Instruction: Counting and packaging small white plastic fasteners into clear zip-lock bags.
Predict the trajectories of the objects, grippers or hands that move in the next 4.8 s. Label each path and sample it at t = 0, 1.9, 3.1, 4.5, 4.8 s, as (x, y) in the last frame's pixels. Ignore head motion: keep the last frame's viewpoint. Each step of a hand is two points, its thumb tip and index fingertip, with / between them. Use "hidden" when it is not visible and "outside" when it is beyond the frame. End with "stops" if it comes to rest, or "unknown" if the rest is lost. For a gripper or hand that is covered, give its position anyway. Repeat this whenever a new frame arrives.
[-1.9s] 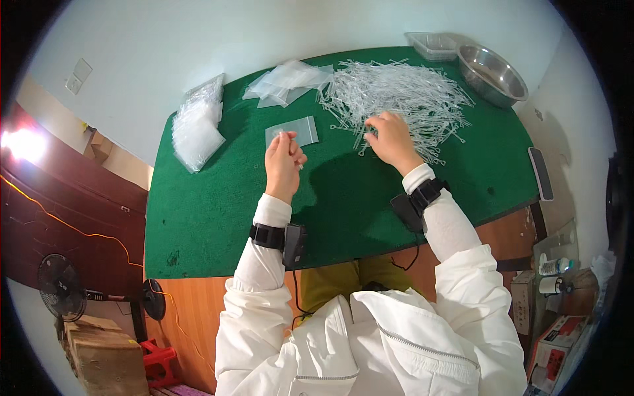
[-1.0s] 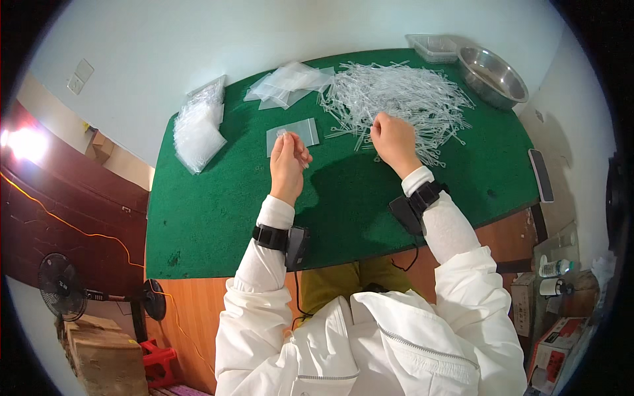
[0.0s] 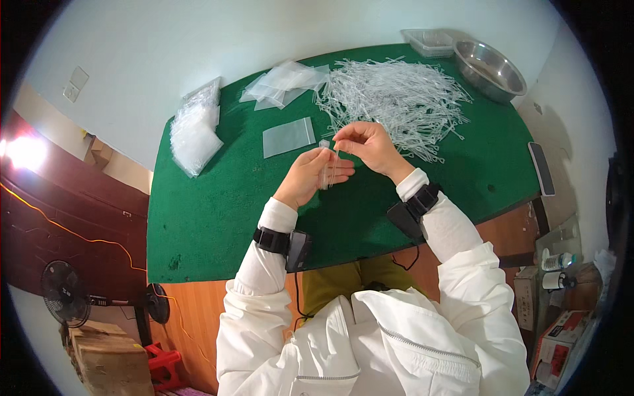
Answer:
bunch of white plastic fasteners: (324, 164) hidden (302, 139) (330, 152) (328, 147)
white plastic fastener: hidden (338, 135) (317, 146) hidden hidden
right hand: (339, 144)/(336, 140) (356, 140)/(357, 142) (329, 155)/(331, 164) (333, 150)/(324, 140) (333, 150)/(325, 139)

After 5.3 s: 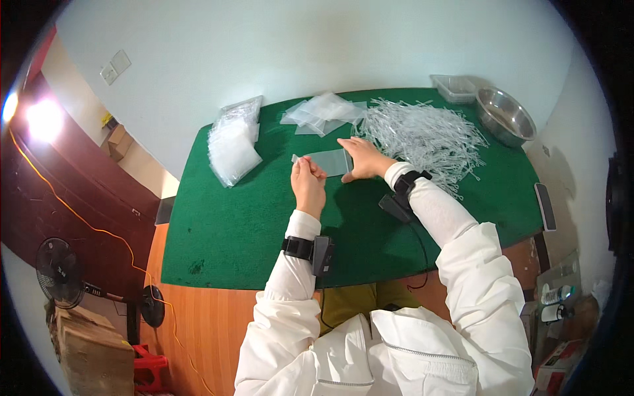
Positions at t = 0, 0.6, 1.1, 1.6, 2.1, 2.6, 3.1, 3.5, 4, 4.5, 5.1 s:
small clear zip-lock bag: (328, 163) (337, 167) (352, 171) (364, 193) (376, 193) (363, 180) (360, 177) (375, 199) (374, 202) (357, 176) (353, 174)
bunch of white plastic fasteners: (306, 165) (316, 167) (304, 160) (330, 161) (316, 161) (333, 166) (345, 165) (371, 183) (374, 192) (357, 175) (353, 172)
left hand: (300, 156)/(309, 159) (309, 160)/(317, 161) (287, 152)/(296, 152) (319, 152)/(333, 153) (306, 151)/(318, 151) (321, 156)/(332, 155) (337, 157)/(349, 157) (366, 174)/(374, 172) (361, 178)/(363, 175) (345, 160)/(344, 155) (340, 158)/(339, 153)
right hand: (344, 177)/(340, 140) (351, 180)/(339, 141) (350, 184)/(352, 133) (344, 189)/(342, 142) (367, 200)/(363, 161) (355, 197)/(355, 151) (351, 190)/(352, 150) (364, 165)/(364, 147) (369, 164)/(369, 162) (360, 158)/(355, 152) (368, 165)/(361, 164)

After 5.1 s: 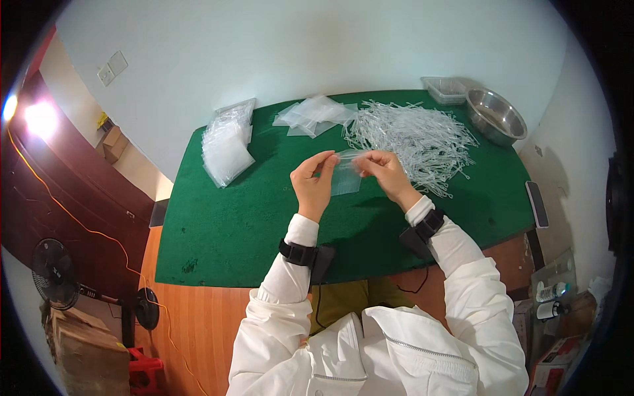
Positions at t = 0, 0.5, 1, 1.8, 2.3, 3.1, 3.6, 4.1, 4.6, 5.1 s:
small clear zip-lock bag: (345, 173) (351, 177) (345, 174) (365, 157) (351, 178) (363, 188) (367, 199) (367, 194) (361, 191) (361, 201)
bunch of white plastic fasteners: (345, 171) (353, 178) (351, 179) (365, 164) (353, 185) (364, 197) (368, 204) (368, 198) (362, 198) (361, 205)
left hand: (332, 158)/(331, 153) (339, 160)/(344, 156) (323, 159)/(338, 157) (325, 154)/(344, 150) (331, 160)/(337, 163) (342, 167)/(346, 169) (351, 176)/(353, 175) (348, 172)/(349, 174) (341, 168)/(339, 165) (352, 176)/(348, 171)
right hand: (360, 165)/(353, 165) (367, 161)/(361, 162) (361, 167)/(359, 170) (372, 156)/(363, 152) (362, 163)/(351, 166) (367, 160)/(366, 166) (357, 175)/(355, 172) (365, 167)/(365, 165) (366, 166)/(366, 163) (360, 173)/(360, 169)

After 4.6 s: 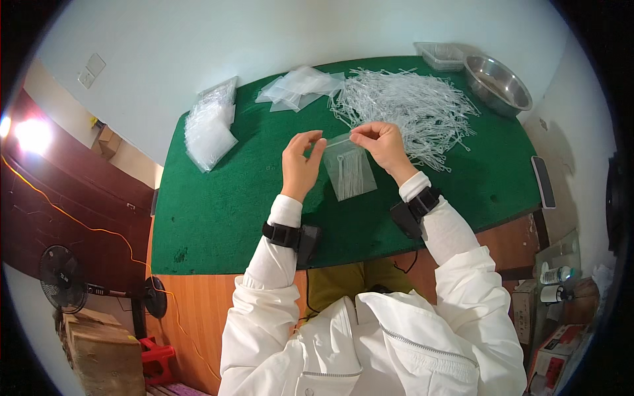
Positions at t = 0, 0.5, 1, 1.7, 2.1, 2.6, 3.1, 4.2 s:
small clear zip-lock bag: (349, 166) (347, 177) (352, 167) (351, 171) (350, 168) (344, 179) (343, 175) (352, 174)
left hand: (325, 143)/(323, 139) (337, 151)/(332, 146) (331, 151)/(328, 146) (336, 150)/(331, 148) (330, 148)/(327, 146) (338, 153)/(335, 145) (335, 150)/(330, 148) (335, 151)/(329, 152)
right hand: (353, 138)/(352, 135) (345, 147)/(345, 142) (355, 135)/(355, 132) (343, 148)/(344, 143) (353, 139)/(354, 138) (342, 145)/(346, 143) stops

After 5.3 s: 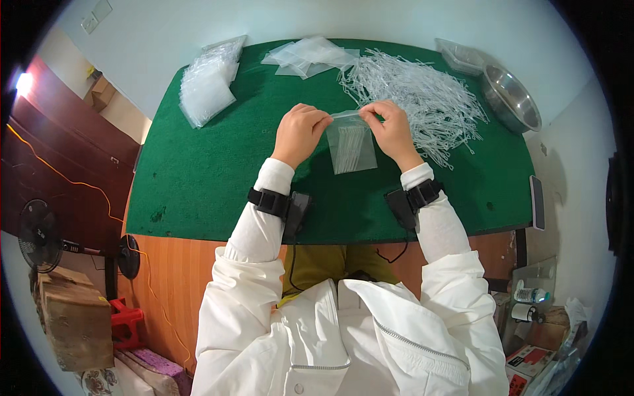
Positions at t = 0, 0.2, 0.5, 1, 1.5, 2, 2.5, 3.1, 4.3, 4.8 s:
small clear zip-lock bag: (351, 143) (351, 143) (344, 156) (343, 139) (344, 122) (342, 111) (344, 113) (297, 110) (210, 103) (210, 98)
bunch of white plastic fasteners: (349, 149) (349, 150) (342, 160) (343, 144) (347, 125) (349, 112) (350, 114) (301, 113) (210, 103) (210, 98)
left hand: (328, 121)/(326, 118) (333, 122)/(329, 119) (343, 128)/(338, 123) (329, 113)/(326, 113) (322, 107)/(320, 113) (322, 103)/(323, 110) (317, 106)/(315, 115) (277, 101)/(281, 110) (209, 120)/(180, 108) (212, 105)/(192, 98)
right hand: (364, 114)/(364, 113) (362, 116)/(363, 114) (350, 123)/(352, 123) (348, 121)/(350, 128) (364, 107)/(364, 116) (368, 102)/(367, 119) (373, 102)/(373, 116) (319, 113)/(323, 103) (250, 122)/(254, 98) (385, 115)/(384, 105)

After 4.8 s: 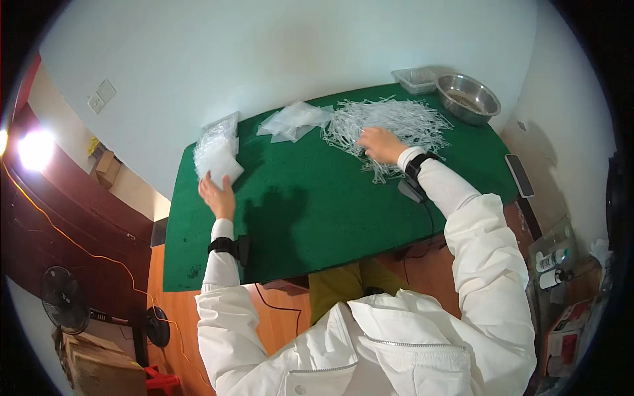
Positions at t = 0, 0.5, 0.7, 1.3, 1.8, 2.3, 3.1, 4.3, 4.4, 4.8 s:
left hand: (225, 177)/(207, 172) (341, 168)/(330, 151) (335, 169)/(324, 154) (329, 169)/(320, 158) (330, 172)/(323, 161) (334, 176)/(329, 167) (335, 178)/(332, 173) stops
right hand: (365, 155)/(362, 146) (388, 186)/(376, 178) (381, 175)/(370, 170) (364, 151)/(361, 147) (406, 174)/(397, 155) (399, 148)/(396, 142) (375, 119)/(369, 116) (364, 152)/(360, 149) (363, 152)/(358, 146) (388, 143)/(358, 112)

